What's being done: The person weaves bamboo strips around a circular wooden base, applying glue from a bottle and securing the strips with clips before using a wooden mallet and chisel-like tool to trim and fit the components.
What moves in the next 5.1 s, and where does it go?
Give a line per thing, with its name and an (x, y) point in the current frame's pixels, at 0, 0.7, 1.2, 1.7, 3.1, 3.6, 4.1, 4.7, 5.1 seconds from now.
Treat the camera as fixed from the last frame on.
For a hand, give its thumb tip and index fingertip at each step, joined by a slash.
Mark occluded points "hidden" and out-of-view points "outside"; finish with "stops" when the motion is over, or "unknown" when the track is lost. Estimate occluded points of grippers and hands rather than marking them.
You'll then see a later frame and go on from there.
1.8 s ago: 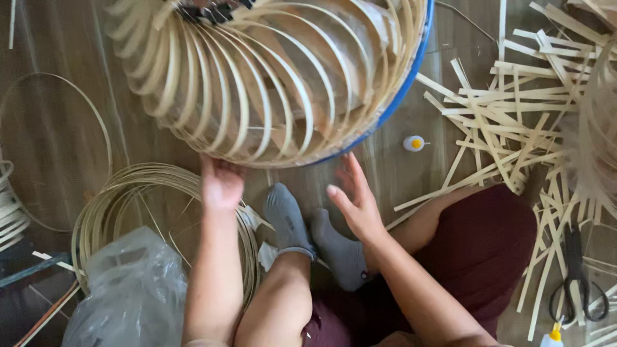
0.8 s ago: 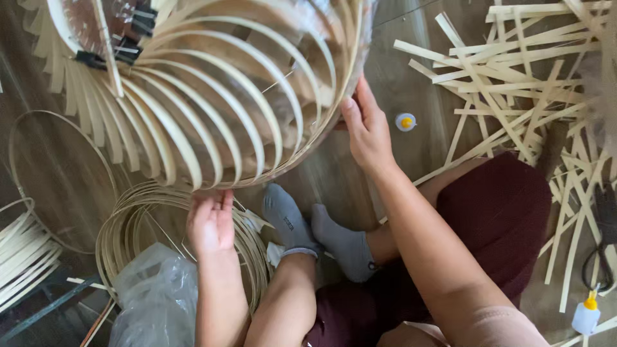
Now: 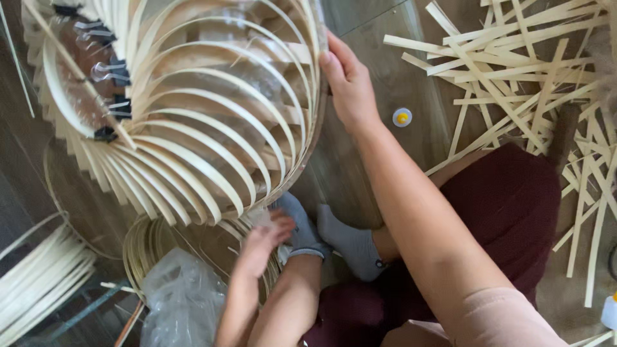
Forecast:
round bamboo lampshade frame on wooden mold: (174, 96) (175, 91) (174, 91) (172, 84) (187, 95) (188, 95) (186, 111) (200, 132) (226, 134)
left hand: (276, 223)/(281, 207) (328, 157)/(305, 112) (327, 156)/(306, 109) (322, 171)/(298, 124) (330, 151)/(309, 108) (323, 170)/(302, 128) (308, 159)/(303, 124) (307, 175)/(287, 146) (320, 178)/(297, 138)
right hand: (324, 56)/(324, 31) (318, 78)/(328, 80) (316, 94)/(325, 95) (315, 102)/(323, 102) (318, 85)/(326, 87) (313, 117)/(319, 117) (319, 115)/(322, 119) (321, 112)/(324, 114) (310, 115)/(312, 116)

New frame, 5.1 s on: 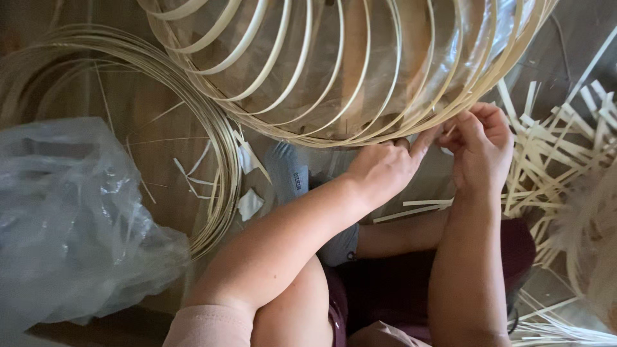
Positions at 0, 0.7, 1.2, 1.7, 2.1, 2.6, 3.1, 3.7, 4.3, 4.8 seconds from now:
round bamboo lampshade frame on wooden mold: (342, 53) (329, 44) (330, 7) (335, 7) (334, 12) outside outside outside outside outside
curved flat bamboo strip: hidden hidden hidden (566, 39) (574, 42) (602, 11) outside outside hidden hidden
left hand: (397, 160)/(427, 117) (392, 157)/(427, 112) (388, 160)/(423, 118) (398, 155)/(437, 119) (404, 154)/(439, 117) (399, 155)/(424, 118) (335, 184)/(330, 164) (219, 121)/(206, 101) (403, 134)/(401, 74) (407, 123)/(412, 39)
right hand: (466, 110)/(467, 111) outside outside/(613, 52) (501, 82)/(494, 80) (508, 90)/(506, 86) outside (478, 106)/(461, 93) (448, 167)/(446, 146) outside outside

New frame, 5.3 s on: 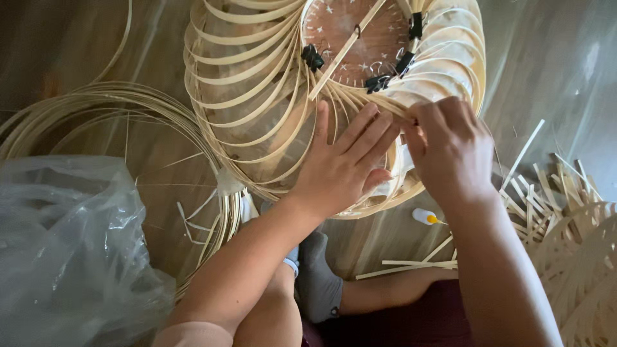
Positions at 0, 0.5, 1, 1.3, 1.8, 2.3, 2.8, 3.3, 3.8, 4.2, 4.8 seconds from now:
round bamboo lampshade frame on wooden mold: (337, 82) (329, 77) (328, 78) (329, 75) (326, 74) (335, 70) (334, 86) (350, 101) (377, 103) (356, 92) (324, 82)
black binder clip: (386, 95) (423, 121) (430, 127) (421, 127) hidden hidden hidden hidden hidden (509, 225) hidden
curved flat bamboo strip: (405, 111) (403, 108) (404, 114) (545, 210) (556, 169) (542, 179) hidden hidden hidden hidden (496, 58)
long flat bamboo strip: hidden hidden hidden hidden hidden hidden hidden hidden (477, 232) (514, 181) (417, 147)
left hand: (390, 177)/(394, 125) (385, 179)/(394, 126) (385, 178)/(391, 128) (384, 173)/(389, 126) (388, 171)/(392, 124) (346, 112)/(352, 73) (346, 108)/(348, 74) (338, 125)/(361, 100) (339, 121)/(366, 102) (332, 127)/(354, 104) (349, 166)/(347, 114)
right hand: (405, 122)/(416, 117) (405, 123)/(414, 119) (405, 126)/(416, 120) (397, 127)/(420, 126) (402, 106)/(417, 124) (396, 122)/(416, 139) (547, 131)/(552, 121) (568, 211)/(566, 205) (469, 236)/(475, 235) (518, 204)/(521, 199) (424, 146)/(420, 134)

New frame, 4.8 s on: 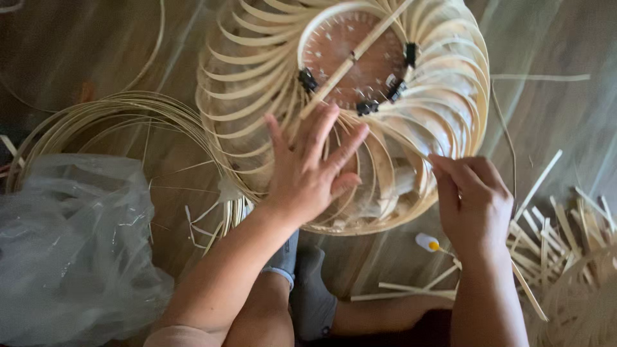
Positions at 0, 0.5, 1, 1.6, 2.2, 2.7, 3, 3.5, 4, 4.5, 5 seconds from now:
round bamboo lampshade frame on wooden mold: (342, 96) (329, 95) (328, 97) (327, 98) (326, 99) (334, 99) (359, 110) (340, 111) (321, 102) (311, 102) (306, 102)
small glue bottle with yellow nozzle: (427, 242) (427, 242) (427, 242) (427, 242) (427, 242) (427, 242) (427, 242) (427, 242) (425, 245) (423, 266) (422, 178)
long flat bamboo strip: (434, 166) (400, 147) (395, 140) (397, 141) (393, 142) (424, 177) (470, 203) (448, 203) (432, 196) (420, 187) hidden
left hand: (362, 179)/(362, 129) (363, 181)/(362, 129) (363, 179)/(359, 126) (360, 175)/(356, 126) (359, 175)/(355, 125) (367, 174)/(363, 119) (381, 178)/(376, 122) (363, 174)/(358, 123) (364, 175)/(357, 126) (365, 175)/(356, 123) (363, 176)/(351, 124)
right hand: (441, 165)/(438, 152) (417, 156)/(404, 137) (409, 155)/(400, 137) (414, 153)/(403, 137) (407, 154)/(399, 139) (442, 191)/(449, 173) (522, 308)/(520, 301) (371, 266)/(380, 256) (415, 231)/(447, 236) (408, 273)/(421, 251) (407, 187)/(438, 160)

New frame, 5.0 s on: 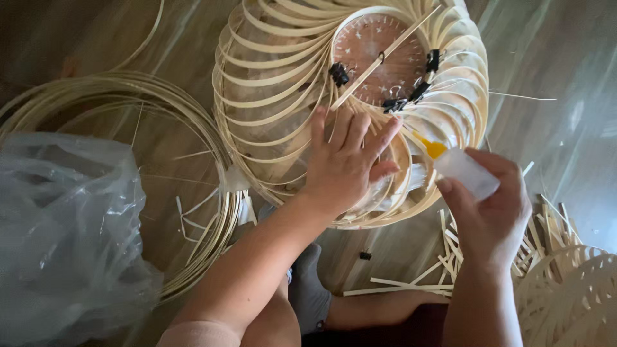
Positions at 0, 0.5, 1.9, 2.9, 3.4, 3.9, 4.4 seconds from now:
round bamboo lampshade frame on wooden mold: (353, 92) (353, 91) (424, 132) (375, 101) (364, 100) (372, 106) (380, 109)
small glue bottle with yellow nozzle: (463, 172) (452, 149) (472, 246) (420, 234) stops
black binder clip: (365, 255) (365, 255) (365, 255) (429, 246) (419, 207) (408, 163) (396, 114)
long flat bamboo strip: hidden hidden (495, 208) (456, 185) stops
left hand: (397, 168)/(397, 117) (396, 167)/(394, 120) (417, 179)/(415, 135) (401, 176)/(414, 131) (404, 179)/(405, 139) (406, 182)/(411, 140) (407, 183)/(419, 136)
right hand: (443, 181)/(473, 158) (437, 150)/(459, 140) (454, 241)/(462, 243) (443, 258)/(446, 236) (397, 103)/(388, 97) (393, 111)/(389, 98) (480, 220)/(506, 203)

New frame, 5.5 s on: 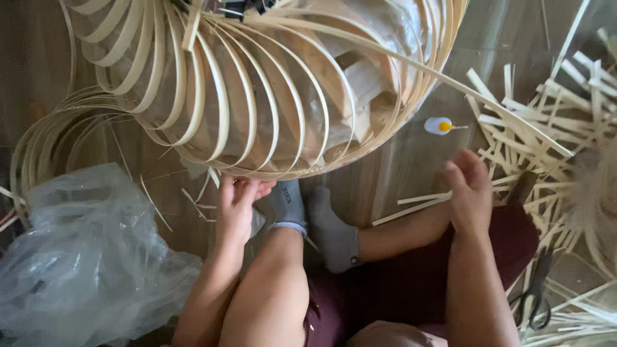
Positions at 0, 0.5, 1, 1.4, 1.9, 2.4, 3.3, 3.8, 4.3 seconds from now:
wooden-handled carving knife: (522, 189) (522, 189) (596, 247) (487, 212) (441, 162) (432, 155) (360, 141) (357, 152) (385, 158)
long flat bamboo strip: (434, 73) (434, 73) (434, 73) (434, 73) (434, 73) (434, 73) (491, 24) (419, 70) (412, 60)
left hand: (251, 180)/(249, 171) (334, 180)/(338, 177) (299, 184)/(304, 172) (299, 185)/(305, 171) (298, 190)/(306, 173) (439, 183)/(474, 143) (402, 155)/(385, 120) (402, 159)/(386, 125) (424, 169)/(419, 127)
right hand: (442, 166)/(453, 150) (530, 186)/(538, 179) (579, 217)/(599, 208) (420, 200)/(431, 184) (372, 165)/(371, 147) (390, 125)/(402, 82) (512, 82)/(540, 44) (387, 122)/(393, 111) (395, 120)/(390, 114)

